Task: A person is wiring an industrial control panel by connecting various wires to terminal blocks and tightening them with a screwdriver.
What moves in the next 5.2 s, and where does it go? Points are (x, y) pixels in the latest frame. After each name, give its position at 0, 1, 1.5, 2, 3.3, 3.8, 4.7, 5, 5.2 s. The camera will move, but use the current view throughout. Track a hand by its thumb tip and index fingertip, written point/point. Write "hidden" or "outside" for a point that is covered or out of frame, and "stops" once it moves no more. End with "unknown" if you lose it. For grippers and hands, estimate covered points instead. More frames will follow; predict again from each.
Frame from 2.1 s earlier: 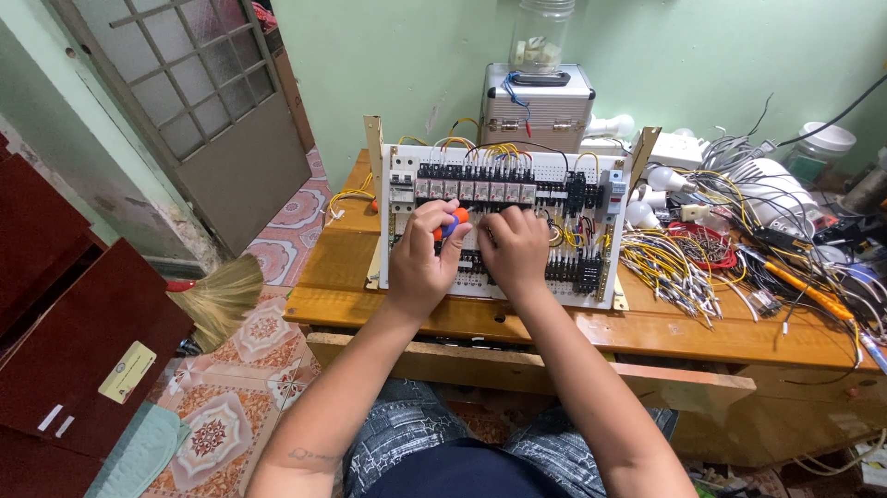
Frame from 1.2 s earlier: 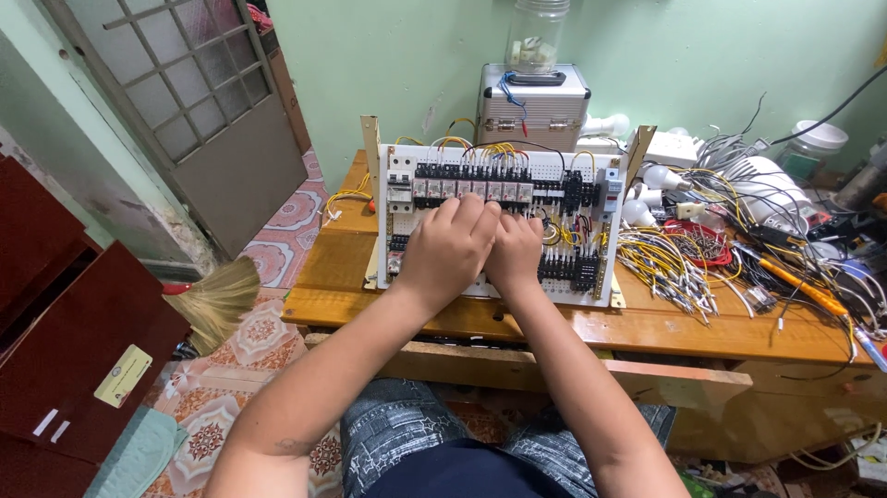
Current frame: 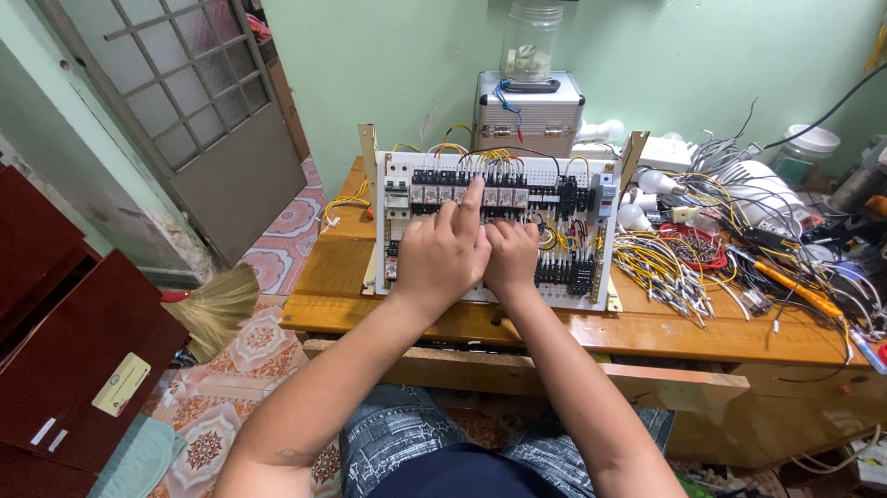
orange and blue screwdriver: hidden (421, 255) (431, 275) (464, 281) (469, 278) (469, 279) (481, 284) stops
short yellow wire with white ends: hidden (464, 228) (491, 203) (493, 204) hidden (511, 255) (519, 240) stops
left hand: (480, 228)/(480, 178) (415, 270)/(405, 241) (423, 288)/(412, 260) (466, 298)/(463, 288) (473, 299)/(476, 290) (472, 300)/(474, 292) (481, 309)/(496, 295) (490, 296)/(488, 286) (503, 309)/(507, 269)
right hand: (483, 239)/(487, 239) (466, 236)/(469, 234) (497, 203)/(489, 202) (496, 205)/(493, 203) (483, 261)/(487, 254) (481, 246)/(491, 241) (484, 239)/(490, 230) stops

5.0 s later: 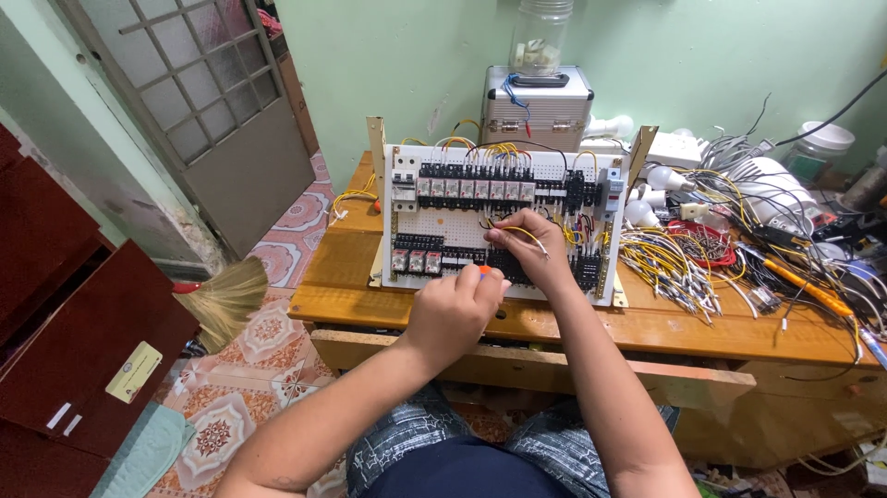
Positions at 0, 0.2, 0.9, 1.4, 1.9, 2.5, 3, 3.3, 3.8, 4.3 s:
orange and blue screwdriver: (484, 271) (486, 275) (491, 289) (440, 318) (449, 350) (435, 352) (436, 350) (427, 348) (413, 349) (412, 333)
short yellow wire with white ends: (524, 232) (524, 230) (500, 226) (506, 246) (471, 341) (475, 352) (470, 348) (465, 347) (457, 352) (462, 341)
left hand: (493, 288)/(491, 278) (506, 300)/(511, 262) (502, 295)/(489, 249) (448, 312)/(458, 291) (467, 338)/(473, 323) (470, 343)/(471, 352) (466, 337)/(460, 350) (458, 332)/(462, 340) (441, 335)/(456, 333) (435, 317)/(453, 314)
right hand: (489, 233)/(495, 224) (489, 231)/(495, 223) (478, 217)/(484, 211) (494, 255)/(495, 249) (473, 337)/(464, 329) (487, 377)/(473, 377) (481, 361)/(476, 352) (477, 370)/(468, 355) (474, 373)/(470, 364) (484, 363)/(484, 357)

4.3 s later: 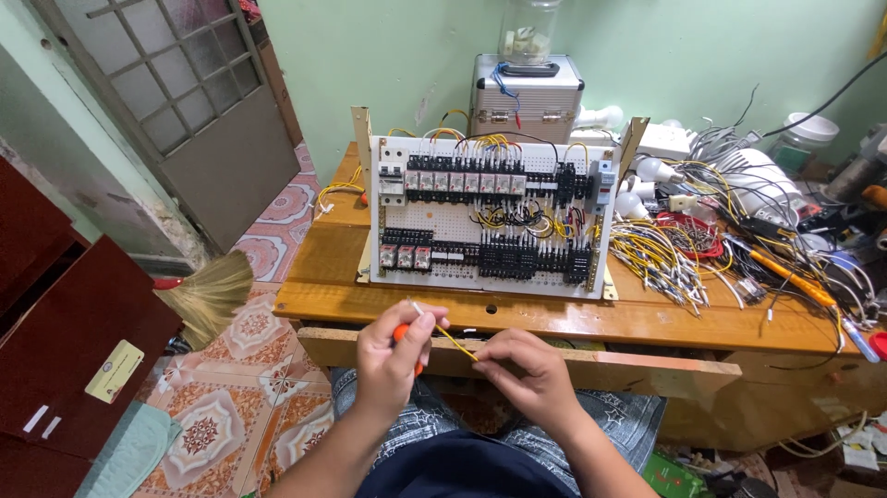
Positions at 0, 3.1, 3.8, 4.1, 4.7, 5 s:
orange and blue screwdriver: (403, 336) hidden (464, 416) (465, 480) (429, 258) (445, 217)
short yellow wire with white ends: (455, 343) (662, 242) hidden hidden hidden hidden
right hand: (477, 365)/(477, 359) (670, 258)/(675, 247) (685, 246)/(685, 245) (683, 255)/(677, 252) (578, 249)/(576, 241) (477, 230)/(478, 225)

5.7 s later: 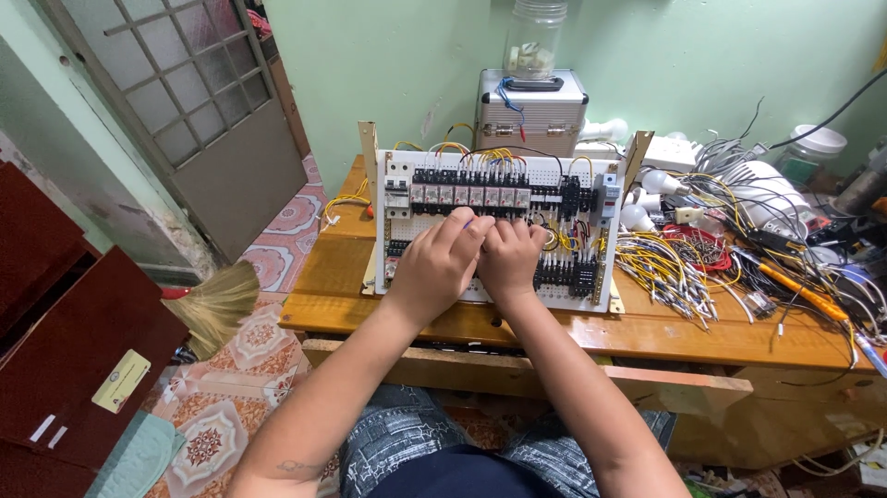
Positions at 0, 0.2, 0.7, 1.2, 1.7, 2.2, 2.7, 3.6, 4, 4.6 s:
orange and blue screwdriver: (471, 221) (472, 220) (473, 218) (471, 217) (477, 225) (473, 223) (436, 243) (463, 275) (488, 276) (489, 272)
short black wire with white ends: hidden hidden hidden hidden hidden hidden (511, 212) (493, 226) (499, 223) (501, 227)
left hand: (476, 241)/(490, 222) (481, 235)/(485, 219) (480, 237)/(489, 216) (487, 223)/(463, 208) (482, 234)/(478, 190) (485, 232)/(471, 199) (438, 255)/(425, 232) (468, 292)/(454, 278) (504, 306)/(518, 290) (509, 293)/(507, 265)
right hand: (487, 235)/(488, 237) (488, 233)/(489, 239) (488, 236)/(489, 241) (488, 228)/(488, 243) (488, 233)/(488, 237) (482, 235)/(485, 244) (515, 214)/(516, 212) (514, 201)/(504, 198) (520, 204)/(510, 199) (523, 210)/(513, 204)

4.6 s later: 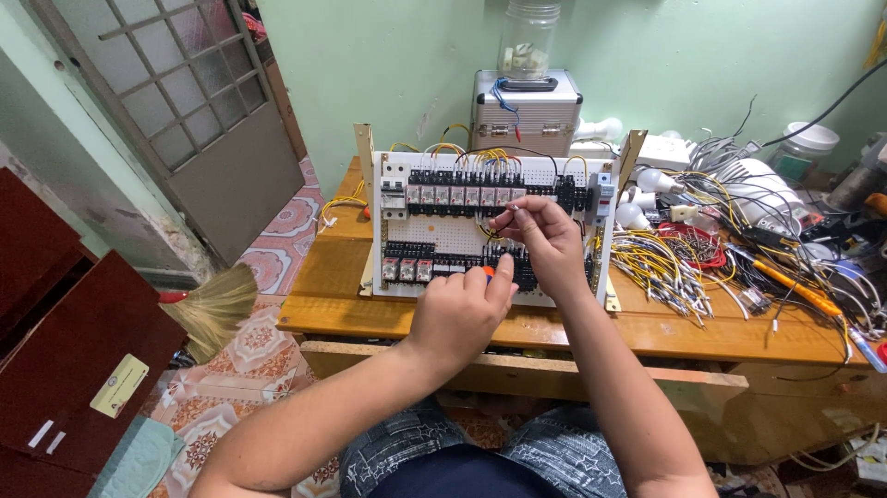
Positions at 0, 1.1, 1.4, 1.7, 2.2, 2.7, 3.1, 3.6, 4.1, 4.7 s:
orange and blue screwdriver: (486, 273) hidden hidden (492, 289) (483, 285) (477, 296) (484, 288) (466, 336) (448, 387) (442, 423)
short black wire with white ends: (498, 228) (491, 220) (480, 221) (489, 217) (479, 218) (517, 333) (553, 385) (530, 419) (482, 394) (477, 378)
left hand: (507, 293)/(504, 266) (502, 291)/(500, 240) (503, 291)/(500, 249) (494, 291)/(491, 252) (499, 283)/(488, 246) (494, 299)/(486, 268) (501, 303)/(501, 288) (513, 383)/(529, 360) (477, 377)/(484, 383) (436, 369)/(457, 381)
right hand: (519, 211)/(509, 206) (512, 195)/(503, 189) (493, 196)/(484, 191) (507, 187)/(497, 181) (489, 187)/(479, 180) (521, 284)/(507, 271) (554, 328)/(542, 316) (512, 376)/(513, 376) (490, 418)/(487, 410) (503, 382)/(504, 375)

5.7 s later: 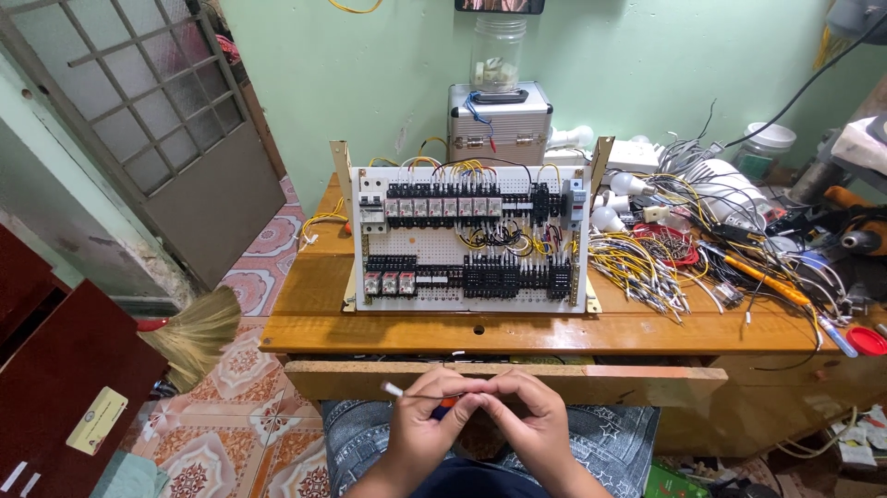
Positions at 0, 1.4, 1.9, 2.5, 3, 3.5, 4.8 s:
orange and blue screwdriver: (446, 404) (430, 400) (413, 399) (401, 418) (403, 433) (424, 395) (419, 422)
short black wire with white ends: (441, 396) (447, 402) (425, 391) (439, 385) (447, 398) (451, 400) (461, 400)
left hand: (479, 398)/(483, 387) (461, 392)/(470, 385) (447, 384)/(454, 375) (409, 366)/(423, 366) (435, 373)/(443, 381) (456, 384)/(444, 407) (418, 372)/(444, 354)
right hand: (481, 397)/(482, 394) (468, 409)/(463, 405) (466, 412)/(465, 406) (468, 416)/(465, 412) (464, 431)/(444, 402) (483, 440)/(454, 428) (484, 403)/(480, 396)

